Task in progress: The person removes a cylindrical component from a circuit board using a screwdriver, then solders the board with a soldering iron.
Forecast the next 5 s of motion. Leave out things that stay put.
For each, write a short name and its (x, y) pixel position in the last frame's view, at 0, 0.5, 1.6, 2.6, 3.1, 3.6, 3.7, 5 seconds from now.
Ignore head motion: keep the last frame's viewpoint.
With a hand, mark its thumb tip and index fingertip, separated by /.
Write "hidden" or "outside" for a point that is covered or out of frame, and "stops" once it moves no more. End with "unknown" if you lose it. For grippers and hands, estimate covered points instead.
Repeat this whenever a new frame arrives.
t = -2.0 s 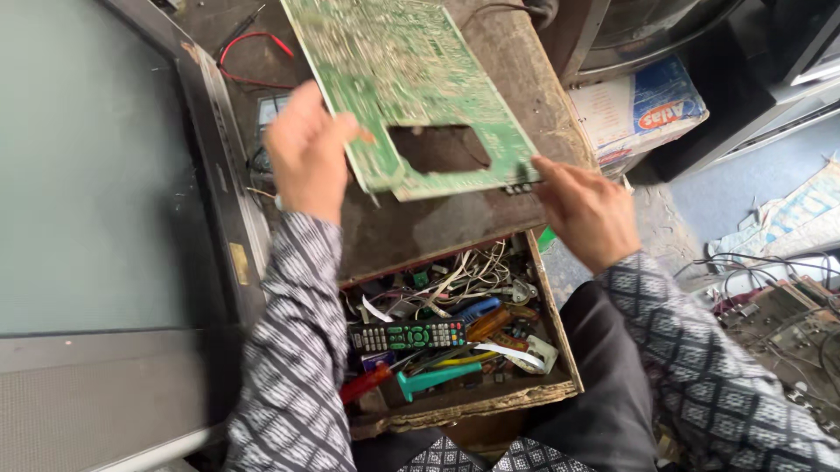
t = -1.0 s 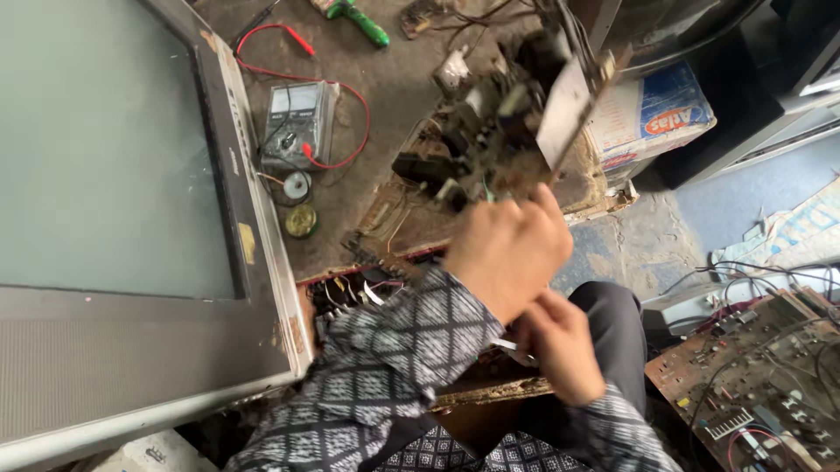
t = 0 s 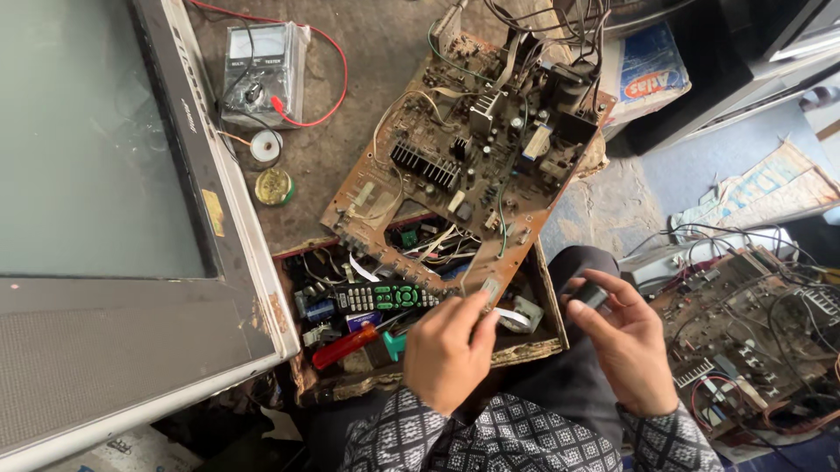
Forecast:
black cylindrical capacitor: (587, 296) (508, 337) (478, 182) (470, 208) (472, 212) (459, 204) stops
left hand: (499, 312)/(490, 288) (519, 352)/(503, 308) (480, 184)/(480, 179) (472, 205)/(466, 204) (474, 209)/(464, 206) (461, 202)/(453, 199) (461, 202)/(451, 198) (462, 195)/(452, 194)
right hand: (575, 309)/(585, 270) (513, 361)/(519, 323) (486, 309)/(491, 262) (544, 269)/(507, 219) (548, 257)/(513, 213) (530, 254)/(501, 204) (521, 252)/(495, 200) (535, 265)/(501, 219)

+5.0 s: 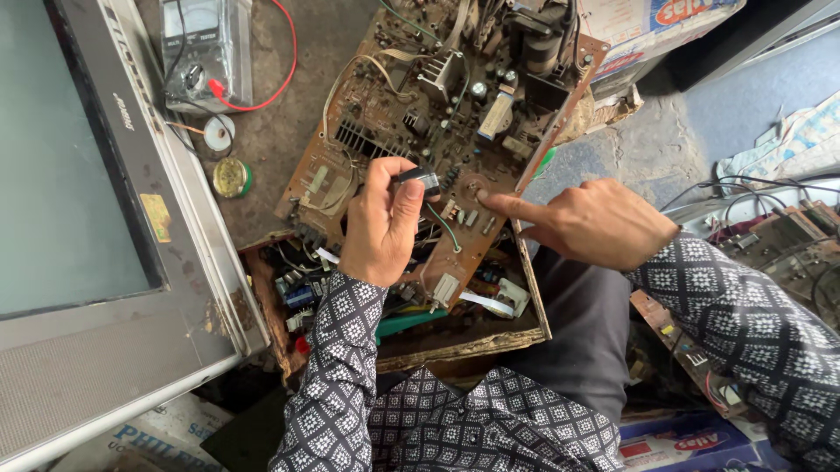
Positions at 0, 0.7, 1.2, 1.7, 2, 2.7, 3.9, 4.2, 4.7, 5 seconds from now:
black cylindrical capacitor: (417, 182) (414, 181) (413, 183) (429, 177) (437, 179) (328, 200) (294, 275) (292, 279) (352, 223) (451, 195)
slim metal tweezers: hidden hidden hidden hidden hidden hidden (558, 291) (516, 316) (597, 225) (575, 209)
left hand: (418, 180)/(415, 174) (412, 179)/(411, 174) (413, 179)/(409, 175) (434, 170)/(423, 161) (446, 176)/(431, 163) (327, 210)/(319, 186) (305, 289)/(291, 254) (301, 289)/(289, 257) (362, 242)/(344, 205) (461, 211)/(443, 166)
right hand: (522, 245)/(482, 195) (500, 225)/(467, 175) (512, 251)/(511, 213) (476, 257)/(485, 226) (475, 266)/(482, 247) (488, 330)/(486, 313) (571, 289)/(566, 276) (522, 319)/(522, 304) (581, 236)/(596, 222) (547, 206)/(561, 200)

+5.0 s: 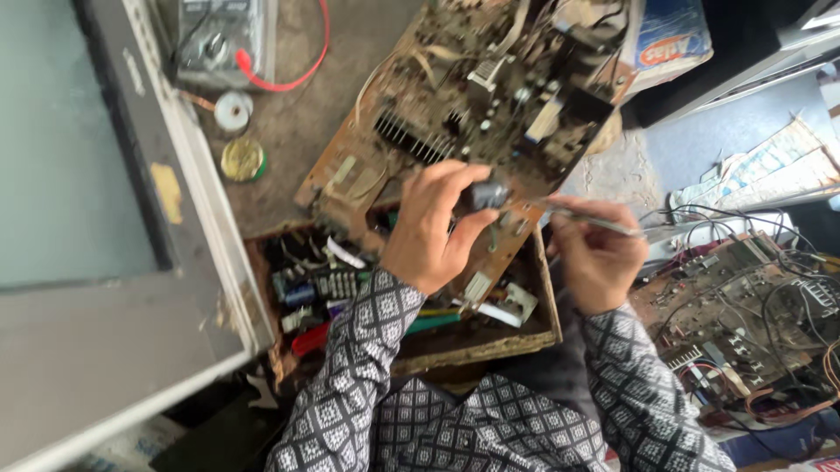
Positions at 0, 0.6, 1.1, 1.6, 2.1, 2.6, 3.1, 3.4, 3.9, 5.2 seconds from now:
black cylindrical capacitor: (484, 195) (482, 217) (474, 196) (473, 188) stops
slim metal tweezers: (588, 219) (568, 241) (559, 246) (538, 248) (548, 243) (535, 240) (547, 239) (541, 242) (538, 249) (552, 233)
left hand: (491, 212)/(480, 167) (492, 235)/(478, 190) (487, 215)/(475, 172) (487, 208)/(472, 164) (483, 209)/(469, 165) stops
right hand: (561, 214)/(575, 210) (533, 226)/(548, 232) (533, 226)/(549, 238) (526, 236)/(540, 240) (527, 232)/(540, 233) (519, 230)/(531, 232) (524, 221)/(537, 227) (524, 223)/(532, 220) (529, 231)/(541, 238) (519, 222)/(530, 221)

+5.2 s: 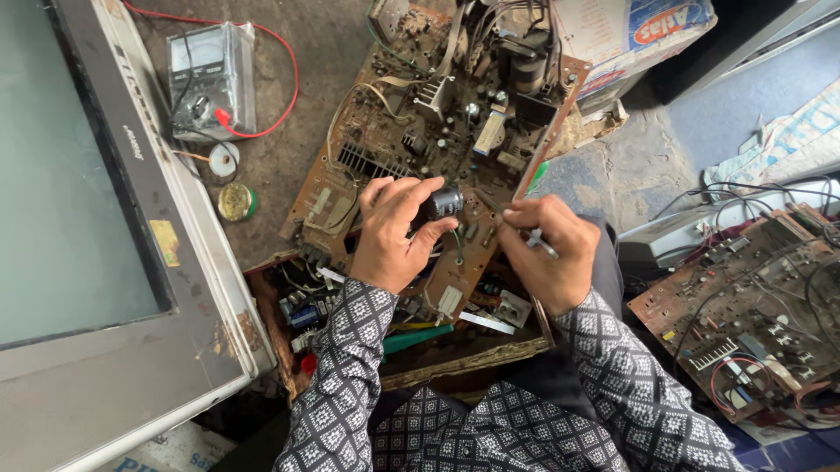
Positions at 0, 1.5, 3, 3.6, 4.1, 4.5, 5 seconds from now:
black cylindrical capacitor: (444, 202) (457, 190) (453, 207) (453, 207) (450, 204) (458, 205) (460, 206)
slim metal tweezers: (530, 237) (621, 347) (521, 238) (523, 239) (521, 240) (510, 238) (512, 245)
left hand: (457, 223)/(438, 178) (467, 208)/(450, 168) (466, 228)/(446, 185) (466, 228)/(445, 183) (464, 223)/(442, 180) (471, 227)/(449, 181) (472, 228)/(449, 181)
right hand: (497, 229)/(506, 227) (610, 337)/(617, 316) (515, 255)/(527, 247) (518, 252)/(534, 252) (509, 246)/(523, 244) (515, 242)/(525, 247) (524, 253)/(538, 257)

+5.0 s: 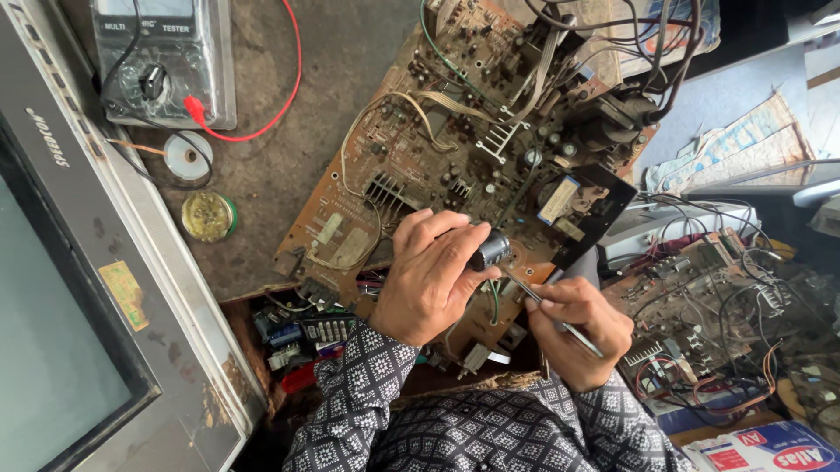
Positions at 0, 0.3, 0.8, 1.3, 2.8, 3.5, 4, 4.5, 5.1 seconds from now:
black cylindrical capacitor: (490, 249) (488, 248) (479, 238) (453, 239) (487, 321) (469, 234) (466, 229) (471, 229) (466, 243)
slim metal tweezers: (551, 312) (567, 306) (626, 326) (441, 366) stops
left hand: (497, 271)/(485, 224) (496, 271)/(482, 222) (489, 259)/(474, 212) (466, 264)/(449, 211) (490, 347)/(500, 312) (455, 244)/(476, 208) (451, 238)/(470, 207) (455, 237)/(477, 208) (465, 247)/(483, 221)
right hand: (539, 295)/(557, 306) (534, 294)/(552, 304) (601, 330)/(594, 318) (485, 325)/(497, 280) (485, 330)/(495, 292) (472, 322)/(479, 310) (471, 321)/(478, 311) (470, 320)/(477, 309) (471, 319)/(480, 299)

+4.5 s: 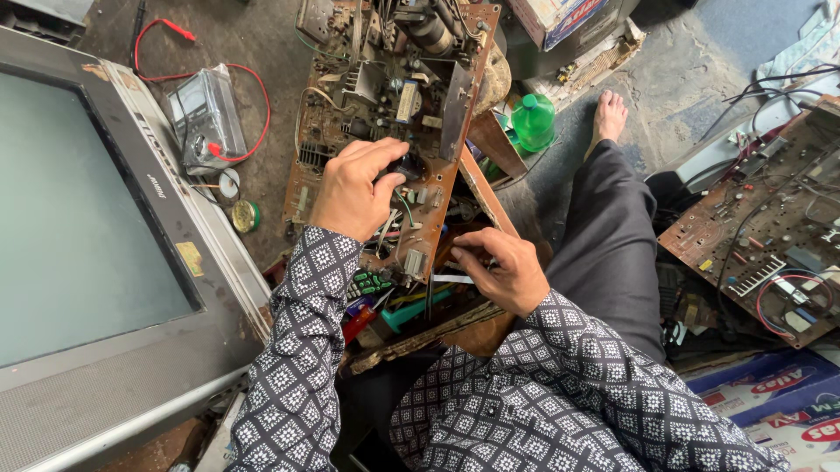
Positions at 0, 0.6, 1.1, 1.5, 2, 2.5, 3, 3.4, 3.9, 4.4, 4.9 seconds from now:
large green and brown circuit board: (385, 118) (385, 118) (385, 119) (384, 120) (385, 121) (384, 120) (384, 122) (297, 53) (259, 91) (260, 99) (370, 145)
left hand: (400, 175)/(403, 144) (412, 182)/(414, 153) (424, 183)/(423, 148) (462, 199)/(413, 152) (451, 205)/(412, 155) (447, 204)/(422, 156) (428, 201)/(402, 147) (318, 125)/(289, 111) (170, 97)/(187, 101) (178, 185)/(217, 167) (355, 248)/(360, 214)
right hand: (458, 254)/(460, 242) (456, 252)/(459, 231) (447, 248)/(443, 213) (464, 227)/(453, 209) (452, 276)/(456, 196) (447, 286)/(453, 202) (451, 256)/(457, 189) (435, 241)/(437, 191) (362, 177)/(366, 189) (415, 152)/(413, 137) (513, 154)/(512, 125)

